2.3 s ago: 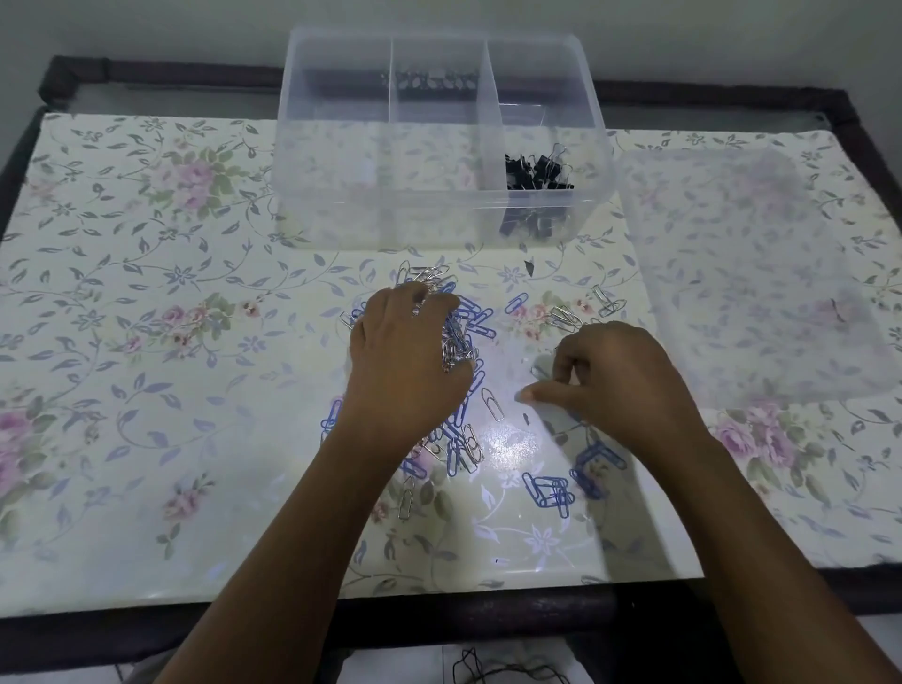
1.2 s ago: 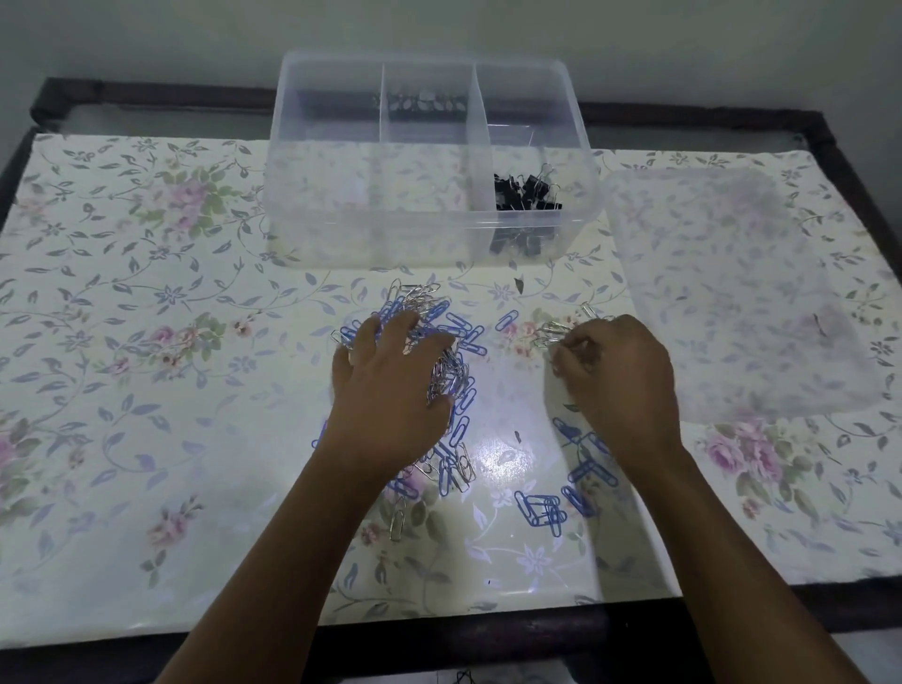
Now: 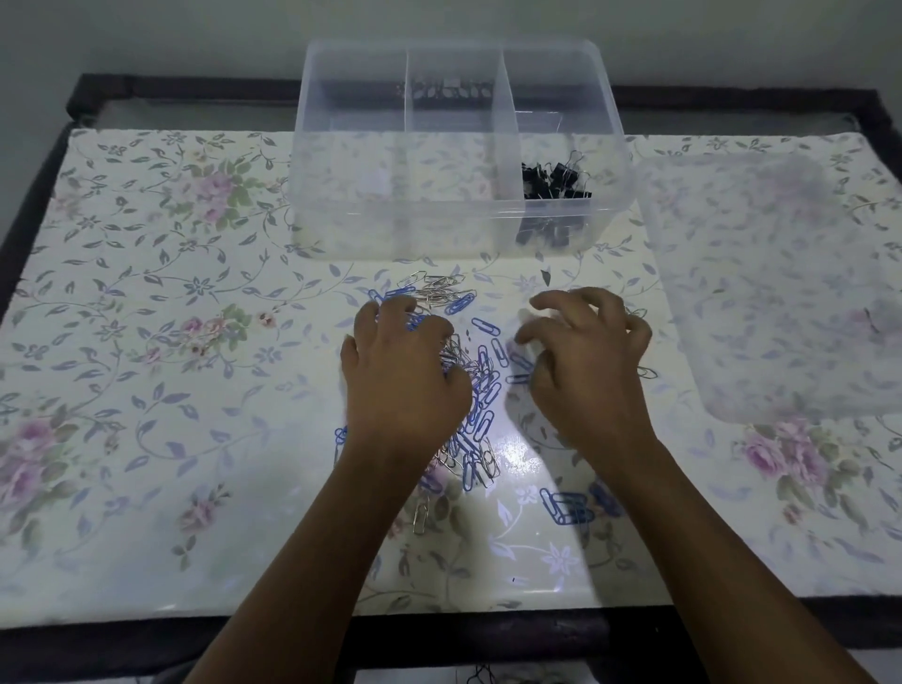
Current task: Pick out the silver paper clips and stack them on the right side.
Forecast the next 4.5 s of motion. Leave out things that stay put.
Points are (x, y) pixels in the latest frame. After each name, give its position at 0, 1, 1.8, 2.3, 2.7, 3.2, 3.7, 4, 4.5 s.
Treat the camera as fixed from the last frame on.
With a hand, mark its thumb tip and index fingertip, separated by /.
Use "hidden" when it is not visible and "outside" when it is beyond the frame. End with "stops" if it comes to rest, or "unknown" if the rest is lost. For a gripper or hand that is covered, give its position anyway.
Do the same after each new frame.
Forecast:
silver paper clip: hidden hidden hidden (516, 364) (513, 343) stops
small bunch of blue paper clips: hidden (518, 397) (524, 398) (524, 401) (524, 401) (535, 429) (527, 443) hidden hidden
left hand: (453, 365)/(445, 332) (454, 368)/(452, 327) (482, 381)/(499, 367) (495, 387)/(519, 349) (487, 382)/(503, 327) (457, 373)/(464, 312) (456, 368)/(453, 305) (458, 405)/(469, 308) (489, 463)/(488, 317)
right hand: (550, 360)/(514, 333) (554, 373)/(517, 385) (554, 356)/(524, 362) (563, 366)/(525, 361) (559, 375)/(548, 394) (519, 410)/(533, 409) (515, 406)/(527, 409) (481, 431)/(474, 403) (479, 439)/(499, 409)

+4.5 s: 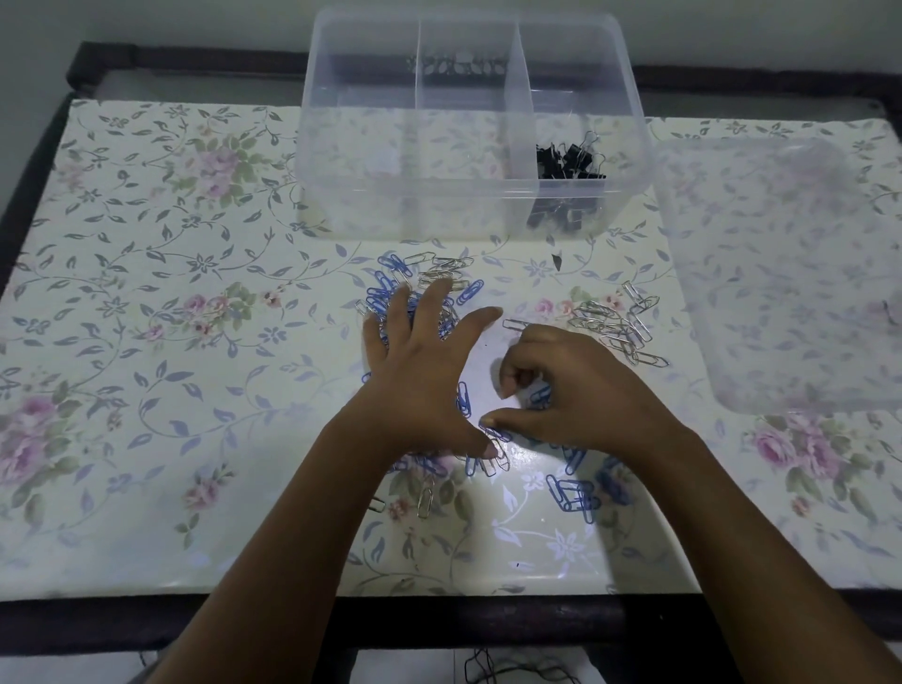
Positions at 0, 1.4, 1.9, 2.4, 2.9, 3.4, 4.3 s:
silver paper clip: (517, 326) (517, 326) (517, 326) (547, 334) hidden hidden hidden
left hand: (495, 450)/(497, 302) (482, 393)/(453, 278) (481, 356)/(460, 290) (546, 387)/(532, 307) (468, 351)/(451, 274) (478, 330)/(475, 288) (461, 310)/(464, 273)
right hand: (485, 425)/(507, 395) (522, 393)/(576, 378) (622, 302)/(656, 320) (605, 368)/(630, 312) (588, 320)/(614, 267) (576, 326)/(550, 311) (499, 311)/(479, 283)

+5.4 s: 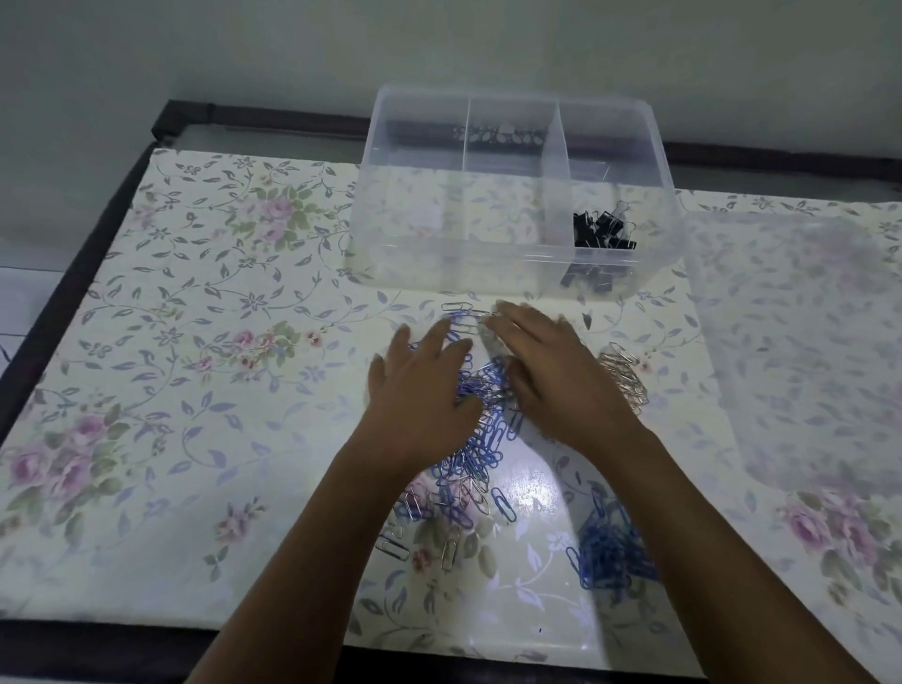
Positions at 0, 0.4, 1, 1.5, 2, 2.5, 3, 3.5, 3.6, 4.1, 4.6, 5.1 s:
silver paper clip: hidden hidden (478, 336) (499, 343) (520, 342) hidden hidden hidden hidden hidden hidden hidden
left hand: (473, 391)/(467, 338) (473, 373)/(457, 315) (464, 368)/(448, 313) (497, 393)/(491, 329) (466, 367)/(458, 329) (461, 386)/(451, 344) (473, 417)/(474, 361) (495, 406)/(497, 360) (499, 406)/(504, 367) (441, 387)/(456, 361) (492, 413)/(509, 392) (484, 409)/(494, 364)
right hand: (511, 361)/(487, 317) (505, 365)/(486, 312) (566, 334)/(531, 338) (521, 362)/(517, 324) (539, 344)/(515, 337) (489, 361)/(447, 309) (576, 377)/(542, 369) (555, 426)/(538, 383) (540, 408)/(523, 365) (550, 409)/(505, 392) (541, 404)/(527, 396) (570, 409)/(547, 392)

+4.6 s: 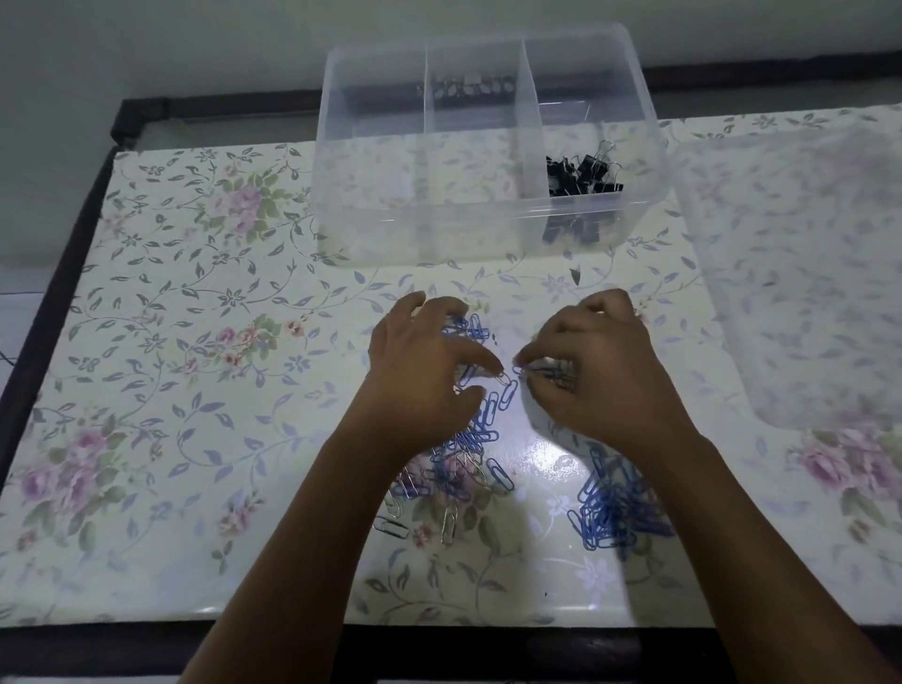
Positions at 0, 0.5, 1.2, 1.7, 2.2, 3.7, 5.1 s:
silver paper clip: (507, 378) (496, 372) (491, 369) (542, 334) hidden hidden hidden
left hand: (481, 383)/(498, 360) (472, 380)/(479, 333) (427, 358)/(435, 315) (465, 355)/(474, 331) (448, 346)/(451, 300) (450, 367)/(440, 290) (432, 352)/(423, 286)
right hand: (530, 369)/(516, 362) (560, 370)/(535, 356) (508, 380)/(492, 373) (562, 355)/(531, 323) (549, 377)/(514, 378) (519, 383)/(495, 380) (483, 337)/(453, 302)

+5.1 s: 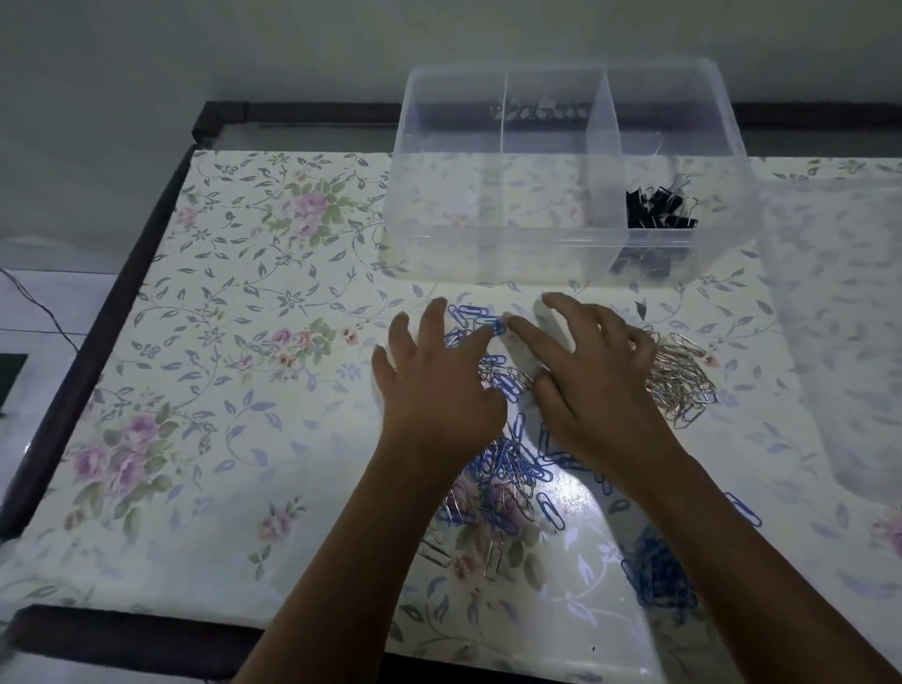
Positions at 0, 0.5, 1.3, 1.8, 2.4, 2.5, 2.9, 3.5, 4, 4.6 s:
silver paper clip: hidden hidden hidden (570, 444) (573, 439) (592, 438) (606, 398) hidden hidden hidden
silver paper clip: hidden hidden hidden hidden hidden hidden hidden hidden (597, 457) (608, 432)
left hand: (487, 374)/(483, 306) (478, 358)/(471, 325) (486, 365)/(485, 324) (501, 367)/(501, 336) (507, 375)/(501, 348) (507, 379)/(502, 352) (503, 377)/(501, 350) (509, 377)/(509, 349) (520, 378)/(521, 353) (522, 378)/(520, 352)
right hand: (544, 364)/(512, 325) (547, 406)/(526, 408) (618, 433)/(570, 420) (607, 495)/(590, 421) (580, 486)/(545, 394) (603, 483)/(565, 388) (641, 444)/(598, 358) (580, 460)/(623, 459) (608, 411)/(653, 428) (596, 419)/(648, 425)

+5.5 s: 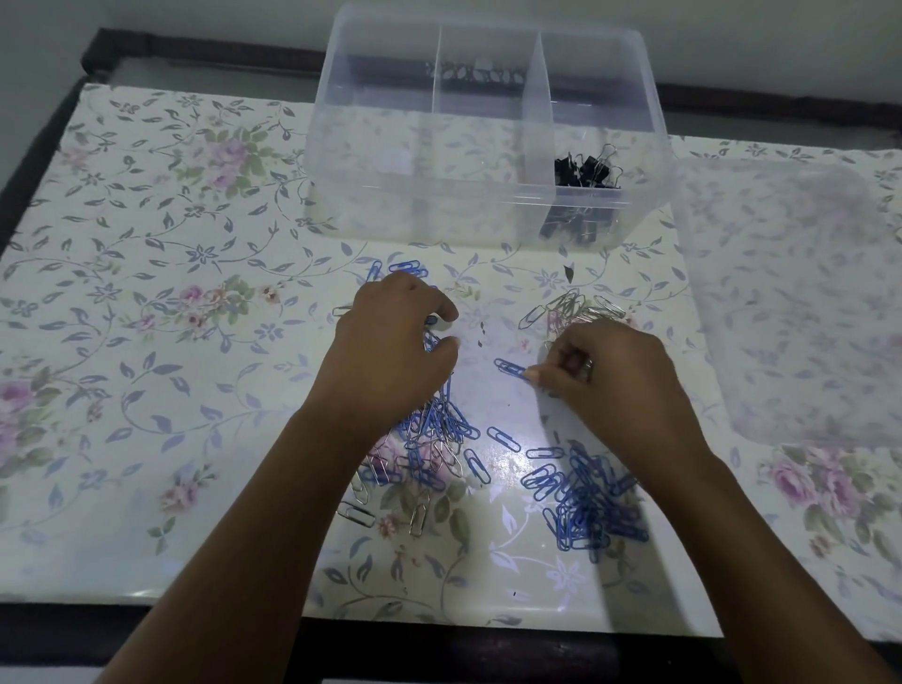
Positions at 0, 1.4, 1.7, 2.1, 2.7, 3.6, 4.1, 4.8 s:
silver paper clip: hidden hidden (484, 414) (485, 415) (501, 346) (515, 356) (537, 358) (537, 358)
left hand: (450, 336)/(450, 315) (426, 329)/(424, 291) (441, 326)/(436, 298) (407, 286)/(419, 255) (388, 295)/(366, 237) (452, 335)/(430, 350) (449, 346)/(440, 319) (454, 330)/(454, 320)
right hand: (523, 369)/(549, 380) (455, 462)/(441, 436) (502, 431)/(508, 432) (492, 429)/(483, 407) (516, 359)/(507, 345) (531, 370)/(521, 361) (569, 361)/(555, 352) (550, 390)/(551, 373)

